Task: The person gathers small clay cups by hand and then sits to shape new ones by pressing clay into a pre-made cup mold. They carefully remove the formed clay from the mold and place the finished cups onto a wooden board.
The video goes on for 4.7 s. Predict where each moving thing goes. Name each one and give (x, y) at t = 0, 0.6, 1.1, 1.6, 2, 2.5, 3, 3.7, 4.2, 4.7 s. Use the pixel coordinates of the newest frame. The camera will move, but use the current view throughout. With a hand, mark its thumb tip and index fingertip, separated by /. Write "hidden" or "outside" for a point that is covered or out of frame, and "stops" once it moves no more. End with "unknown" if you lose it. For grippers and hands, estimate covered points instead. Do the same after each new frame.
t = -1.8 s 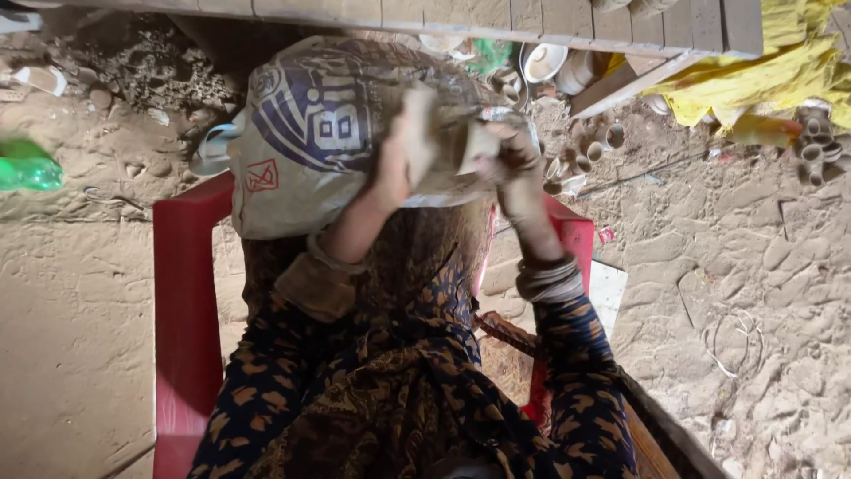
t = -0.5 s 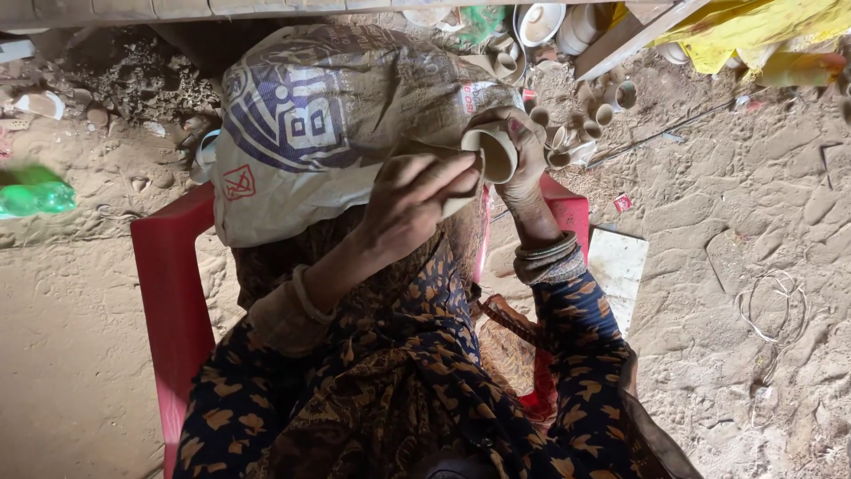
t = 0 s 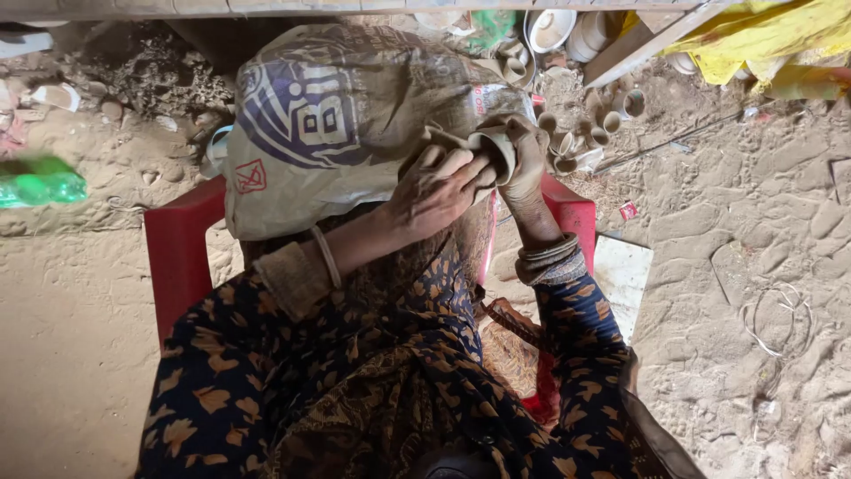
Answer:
small ribbed clay cup: (495, 153) (512, 158) (543, 122) (554, 118) (581, 114) (572, 115) (552, 127) (492, 156) (487, 140) (494, 133)
beige piece of sandpaper: (455, 152) (450, 151) (407, 138) (450, 162) (469, 187) (460, 219) (390, 136) (451, 172) (466, 149) (485, 152)
left hand: (465, 179)/(489, 176) (442, 179)/(466, 160) (394, 155)/(396, 132) (455, 171)/(454, 161) (470, 188)/(465, 200) (463, 239)/(455, 230) (391, 150)/(407, 135) (498, 188)/(502, 175) (500, 170)/(497, 153) (505, 162)/(505, 165)
right hand: (513, 124)/(489, 125) (485, 146)/(511, 121) (506, 139)/(536, 106) (595, 107)/(566, 94) (625, 93)/(585, 78) (613, 90)/(573, 75) (595, 106)/(563, 93) (485, 140)/(498, 119) (512, 125)/(481, 131) (514, 123)/(493, 110)

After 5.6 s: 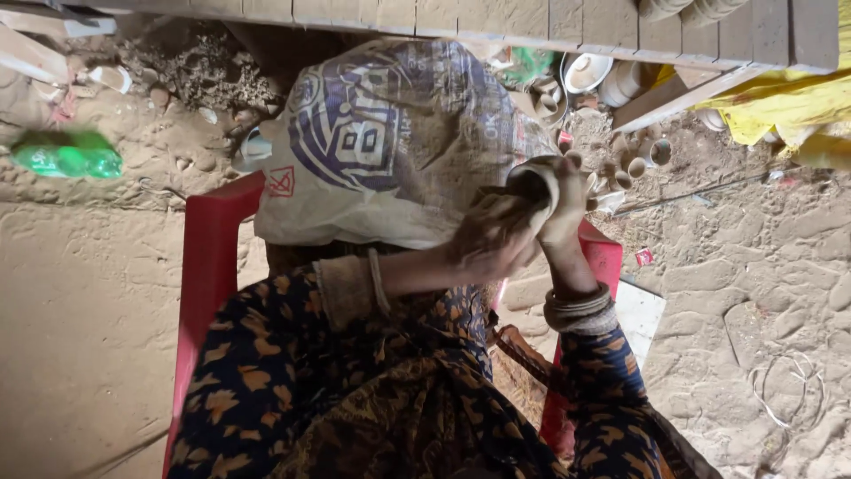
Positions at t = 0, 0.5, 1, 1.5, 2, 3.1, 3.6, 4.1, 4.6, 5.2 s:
small ribbed clay cup: (535, 188) (510, 174) (507, 170) (537, 170) (550, 176) (480, 170) (505, 160) (502, 168) (504, 183) (519, 197)
beige piece of sandpaper: (505, 205) (469, 160) (501, 181) (476, 152) (423, 141) (455, 160) (463, 191) (460, 176) (474, 160) (482, 167)
left hand: (532, 188)/(535, 186) (513, 194)/(513, 190) (515, 190)/(515, 191) (488, 151)/(504, 149) (418, 141)/(428, 128) (441, 142)/(444, 116) (442, 153)/(459, 143) (445, 154)/(466, 135) (468, 169)/(489, 139) (511, 202)/(525, 169)
right hand: (530, 182)/(574, 165) (531, 159)/(516, 155) (543, 151)/(508, 159) (576, 138)/(520, 144) (583, 152)/(524, 156) (480, 185)/(502, 144) (484, 188)/(538, 132) (484, 205)/(514, 143) (496, 214)/(503, 192) (512, 212)/(510, 198)

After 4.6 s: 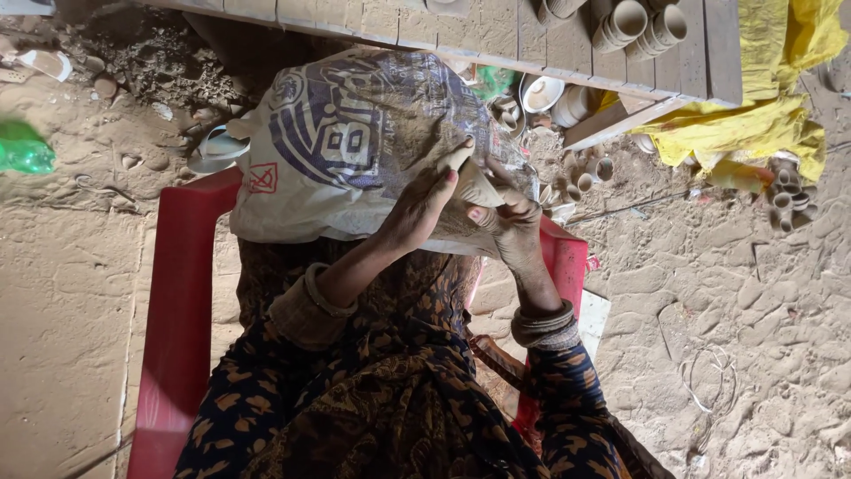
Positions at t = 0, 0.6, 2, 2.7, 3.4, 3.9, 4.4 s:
small ribbed clay cup: (476, 186) (486, 201) (482, 211) (476, 203) (467, 204) (482, 215) (482, 224)
beige piece of sandpaper: (449, 164) (455, 171) (453, 188) (455, 182) (440, 178) (449, 192) (447, 202)
left hand: (445, 172)/(462, 145) (481, 205)/(495, 174) (475, 207)/(484, 194) (476, 212)/(481, 189) (437, 179)/(452, 165) (471, 223)/(484, 198) (479, 222)/(483, 194)
right hand: (468, 216)/(475, 195) (480, 215)/(479, 202) (476, 217)/(473, 208) (479, 221)/(476, 222) (466, 229)/(465, 214) (470, 230)/(468, 219) (477, 221)/(474, 210)

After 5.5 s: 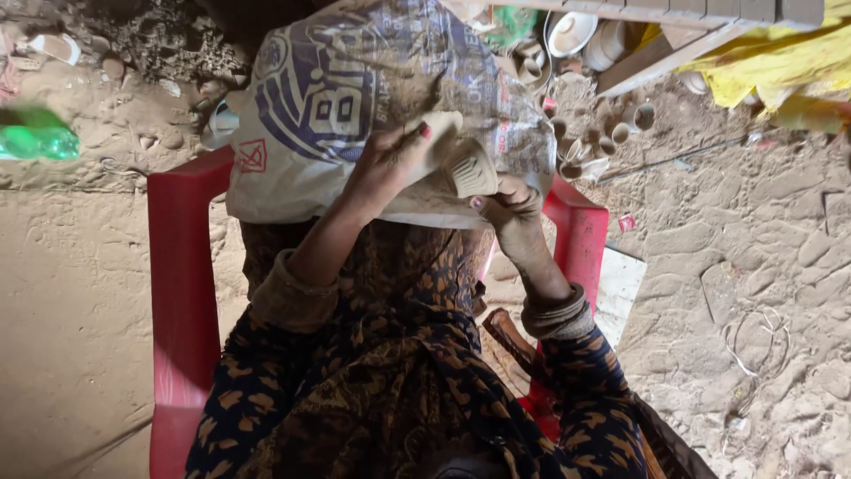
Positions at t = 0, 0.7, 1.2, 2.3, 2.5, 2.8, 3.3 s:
small ribbed clay cup: (471, 170) (482, 188) (477, 178) (461, 174) (465, 173) (483, 181) hidden
beige piece of sandpaper: (432, 140) (440, 168) (433, 149) (431, 146) (418, 134) (452, 150) (458, 169)
left hand: (424, 142)/(444, 127) (473, 185)/(476, 161) (476, 168)/(473, 149) (422, 163)/(436, 139) (420, 157)/(436, 133) (482, 191)/(492, 152) (484, 195)/(498, 160)

